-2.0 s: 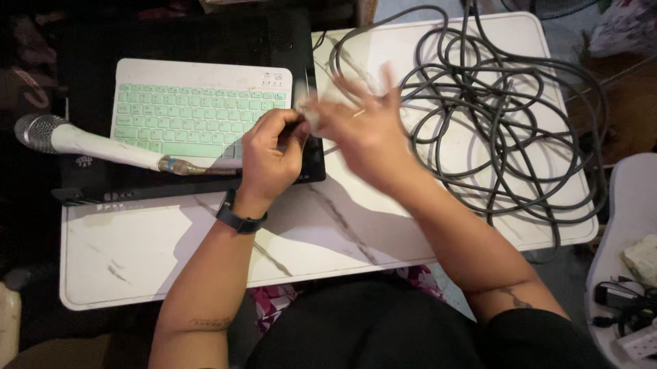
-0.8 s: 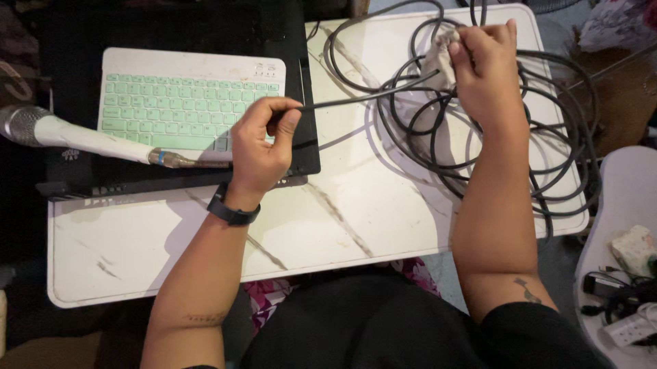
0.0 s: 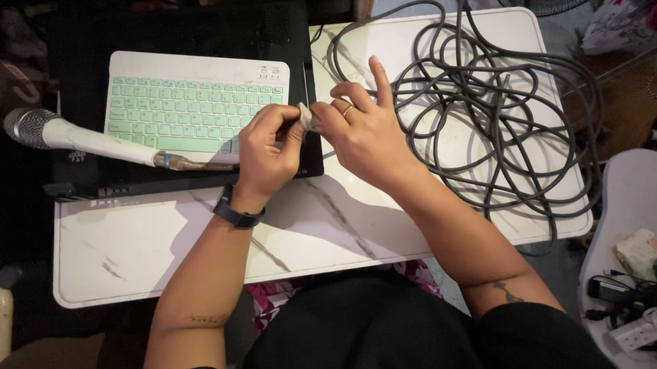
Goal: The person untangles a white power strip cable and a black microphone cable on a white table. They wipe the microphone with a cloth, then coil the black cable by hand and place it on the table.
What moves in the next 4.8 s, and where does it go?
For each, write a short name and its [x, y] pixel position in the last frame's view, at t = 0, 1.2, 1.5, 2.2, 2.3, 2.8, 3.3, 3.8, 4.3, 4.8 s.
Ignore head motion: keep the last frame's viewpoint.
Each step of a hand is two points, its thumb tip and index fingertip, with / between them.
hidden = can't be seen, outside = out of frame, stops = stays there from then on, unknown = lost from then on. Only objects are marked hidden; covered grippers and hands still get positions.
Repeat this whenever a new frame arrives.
white wiping cloth: [305, 118] [316, 116] [313, 136] [423, 111] [420, 110] [380, 81] [304, 118] [374, 114] [410, 106] [327, 123]
right hand: [318, 124]/[320, 106] [328, 124]/[315, 90] [316, 131]/[305, 89] [423, 99]/[415, 90] [424, 98]/[417, 90] [401, 68]/[384, 47] [316, 127]/[306, 95] [382, 113]/[369, 95] [419, 99]/[413, 88] [349, 114]/[326, 92]

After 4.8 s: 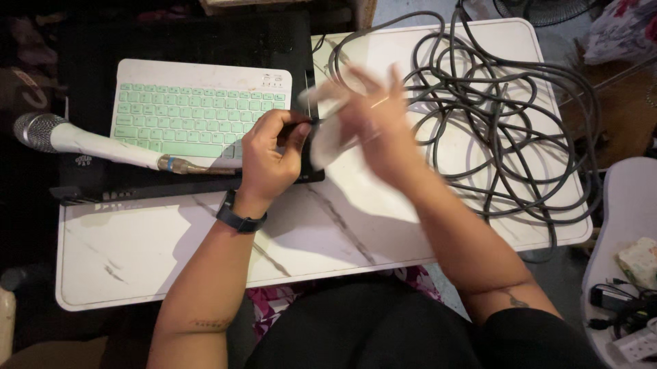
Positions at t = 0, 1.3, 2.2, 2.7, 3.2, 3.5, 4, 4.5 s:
white wiping cloth: [326, 128] [417, 102] [349, 119] [419, 104] [301, 125] [311, 128] [403, 96] [434, 67]
black microphone cable: [480, 119] [469, 122] [460, 117] [452, 124] [470, 114] [471, 113] [486, 113] [475, 112]
right hand: [348, 119]/[325, 97] [423, 89]/[417, 76] [349, 115]/[355, 107] [425, 103]/[425, 90] [322, 132]/[305, 100] [331, 134]/[317, 112] [411, 88]/[402, 77] [440, 69]/[432, 49]

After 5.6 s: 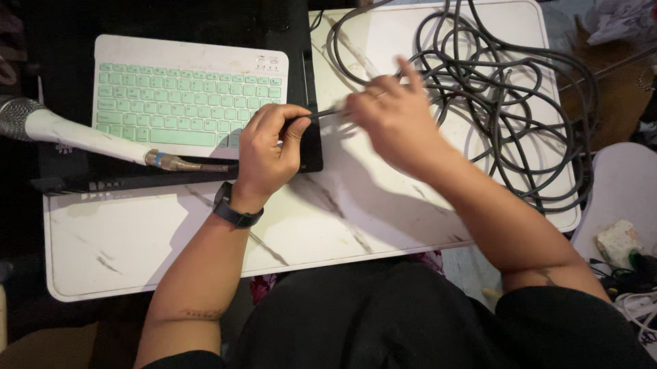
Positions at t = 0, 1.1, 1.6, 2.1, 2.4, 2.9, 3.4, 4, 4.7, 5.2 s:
white wiping cloth: [344, 113] [388, 77] [305, 119] [343, 118] [400, 96] [421, 87] [310, 128] [397, 101] [389, 80] [311, 119]
black microphone cable: [483, 100] [472, 110] [466, 105] [473, 105] [468, 113] [469, 115] [483, 108] [478, 112] [486, 108] [486, 105]
left hand: [307, 118]/[303, 115] [303, 110]/[301, 109] [297, 117]/[299, 104] [298, 112]/[279, 94] [289, 114]/[281, 95] [308, 113]/[307, 110] [296, 110]/[300, 105] [309, 114]/[308, 114] [306, 111]/[304, 111] [301, 110]/[298, 106]
right hand: [356, 111]/[353, 104] [409, 77]/[398, 65] [314, 152]/[301, 102] [360, 104]/[345, 93] [427, 79]/[416, 73] [456, 70]/[431, 55] [327, 124]/[309, 83] [424, 78]/[419, 77] [409, 84]/[396, 47] [326, 114]/[310, 84]

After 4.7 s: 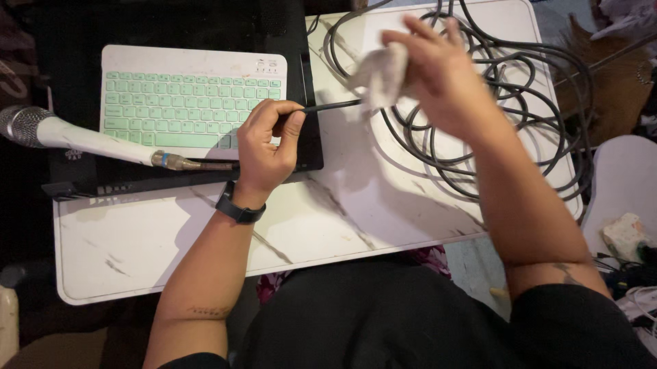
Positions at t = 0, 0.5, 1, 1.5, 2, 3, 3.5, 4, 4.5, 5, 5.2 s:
white wiping cloth: [381, 78] [305, 119] [384, 108] [420, 88] [310, 104] [416, 82] [313, 95] [312, 117] [419, 75] [407, 75] [382, 71]
right hand: [401, 81]/[386, 46] [320, 113]/[302, 85] [394, 94]/[389, 90] [439, 75]/[431, 69] [327, 113]/[315, 71] [442, 77]/[435, 72] [354, 118]/[334, 72] [323, 119]/[314, 95] [430, 82]/[421, 67] [429, 86]/[415, 66] [396, 79]/[382, 64]

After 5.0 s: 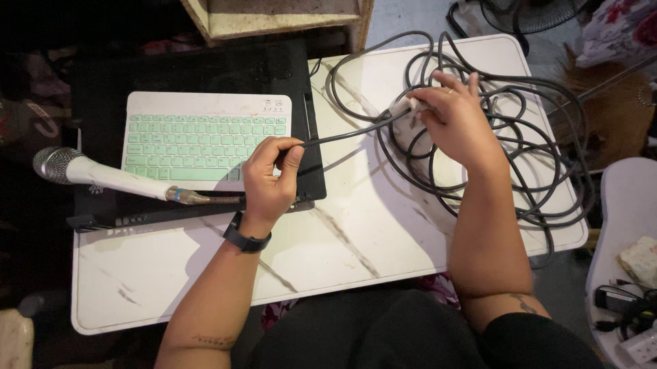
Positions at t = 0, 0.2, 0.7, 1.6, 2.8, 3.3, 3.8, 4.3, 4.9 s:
white wiping cloth: [404, 107] [379, 105] [313, 153] [408, 109] [318, 147] [388, 117] [405, 109] [371, 123] [309, 149]
right hand: [426, 116]/[412, 98] [392, 112]/[378, 99] [327, 152]/[317, 134] [428, 109]/[413, 101] [333, 147]/[323, 133] [401, 114]/[392, 103] [424, 109]/[410, 97] [386, 121]/[372, 112] [320, 148]/[308, 129]

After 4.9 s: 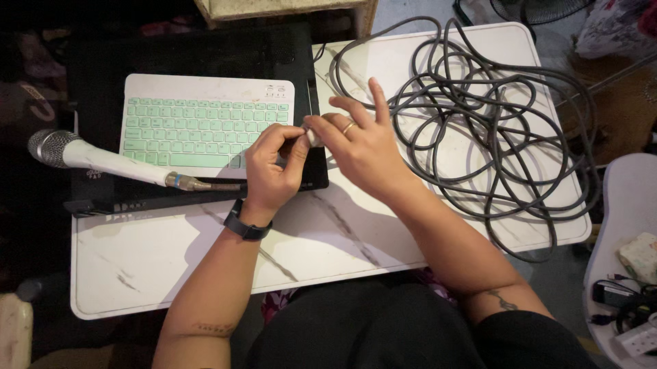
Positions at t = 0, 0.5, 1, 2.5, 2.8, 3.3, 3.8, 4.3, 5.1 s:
white wiping cloth: [312, 137] [373, 121] [412, 102] [338, 133] [370, 117] [417, 99] [408, 103] [313, 142] [403, 97]
right hand: [323, 136]/[311, 117] [384, 123]/[372, 108] [429, 104]/[416, 92] [352, 131]/[341, 119] [383, 119]/[374, 104] [431, 100]/[422, 90] [420, 105]/[413, 93] [329, 142]/[316, 123] [413, 94]/[405, 85]

